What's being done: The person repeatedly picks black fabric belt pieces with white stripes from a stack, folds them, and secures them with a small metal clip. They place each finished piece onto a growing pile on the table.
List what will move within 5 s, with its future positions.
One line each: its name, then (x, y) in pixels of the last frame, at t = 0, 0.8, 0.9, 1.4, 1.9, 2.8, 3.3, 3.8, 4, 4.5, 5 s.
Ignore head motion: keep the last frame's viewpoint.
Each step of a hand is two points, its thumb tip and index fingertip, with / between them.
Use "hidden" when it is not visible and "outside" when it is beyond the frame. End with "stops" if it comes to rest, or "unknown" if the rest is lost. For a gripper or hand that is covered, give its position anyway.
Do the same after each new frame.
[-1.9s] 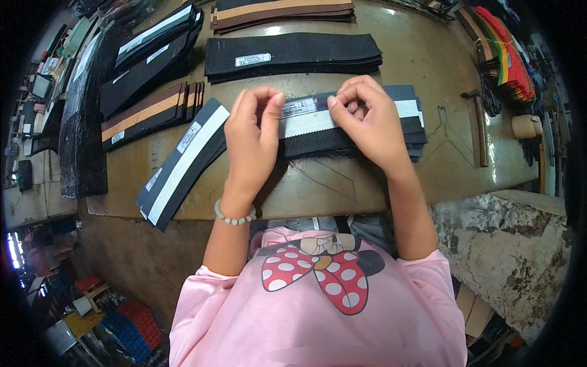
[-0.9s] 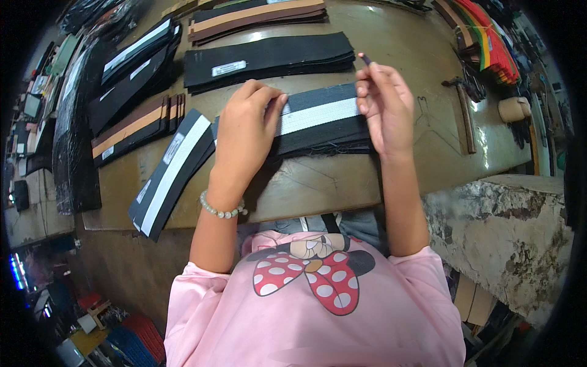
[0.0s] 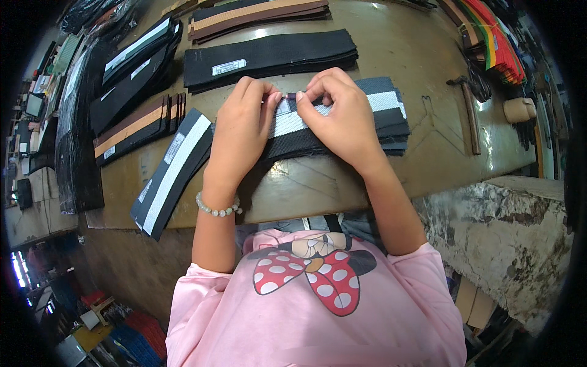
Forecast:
black and grey webbing strip with white stripe: (307, 117) (313, 115) (313, 115) (312, 116) (312, 116) (311, 90) (300, 107) stops
small dark metal blade: (292, 95) (360, 67) (354, 73) (343, 84) (331, 86) (439, 96) (292, 113) (305, 128) (297, 133) (301, 128) (324, 98)
left hand: (278, 98)/(270, 94) (335, 100)/(327, 82) (340, 97)/(335, 83) (335, 78)/(324, 78) (325, 68)/(316, 69) (242, 127)/(246, 119) (272, 144)/(267, 128) (281, 128)/(275, 125) (278, 131)/(270, 128) (280, 135)/(273, 126) (294, 110)/(288, 109)
right hand: (300, 99)/(311, 100) (365, 71)/(367, 78) (360, 76)/(364, 81) (351, 86)/(358, 89) (337, 91)/(347, 90) (427, 107)/(424, 100) (303, 119)/(311, 117) (314, 133)/(325, 134) (309, 138)/(319, 137) (312, 130)/(323, 130) (330, 103)/(333, 108)

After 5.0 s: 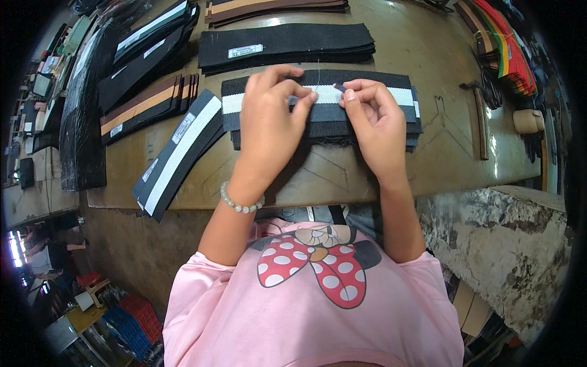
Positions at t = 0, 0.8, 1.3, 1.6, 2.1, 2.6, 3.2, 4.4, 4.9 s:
black and grey webbing strip with white stripe: (318, 95) (322, 94) (318, 95) (318, 95) (318, 95) (318, 95) (318, 95) (177, 159) (175, 159)
small dark metal blade: (339, 88) (370, 74) (367, 112) (357, 120) (393, 98) (370, 118) (382, 103) hidden hidden
left hand: (309, 97)/(303, 96) (293, 78)/(289, 79) (335, 119)/(336, 109) (339, 119)/(340, 110) (381, 180)/(381, 176) (334, 120)/(332, 110) (369, 147)/(360, 140) (205, 160)/(177, 126) (255, 121)/(239, 96)
right hand: (345, 93)/(348, 99) (380, 85)/(377, 87) (373, 119)/(382, 122) (366, 126)/(376, 132) (399, 104)/(400, 110) (379, 126)/(388, 130) (388, 109)/(391, 114) unknown

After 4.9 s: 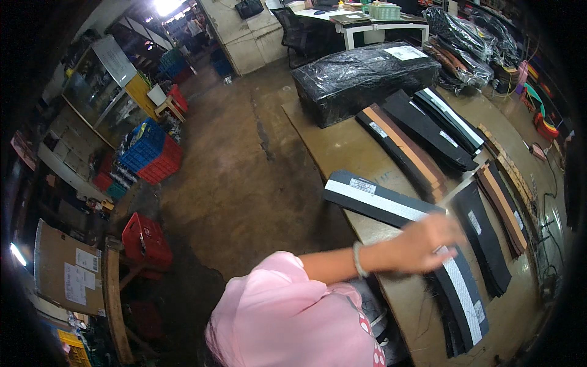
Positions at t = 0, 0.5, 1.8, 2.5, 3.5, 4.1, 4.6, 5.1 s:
small dark metal blade: hidden hidden (472, 324) (478, 324) (477, 319) (492, 325) (474, 279) (480, 284)
left hand: (445, 262)/(457, 244) (444, 310)/(457, 299) (466, 320)/(472, 315) (480, 312)/(486, 304) (483, 311)/(482, 304) (433, 350)/(446, 346) (449, 278)/(459, 259) (458, 287)/(461, 276)

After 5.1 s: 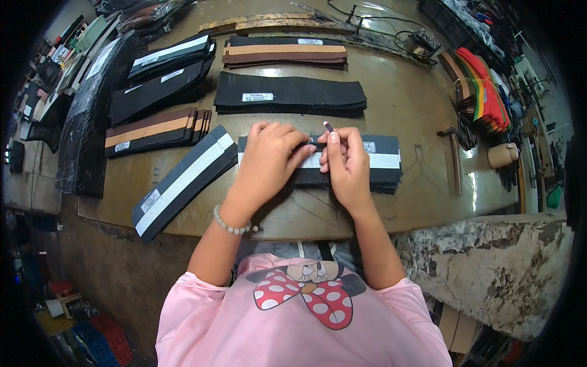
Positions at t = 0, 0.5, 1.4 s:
small dark metal blade: (328, 128) (309, 139) (298, 135)
left hand: (311, 155)/(301, 145) (296, 133)/(294, 128) (292, 126)/(292, 122)
right hand: (328, 138)/(326, 140) (311, 146)/(318, 153) (299, 143)/(307, 149)

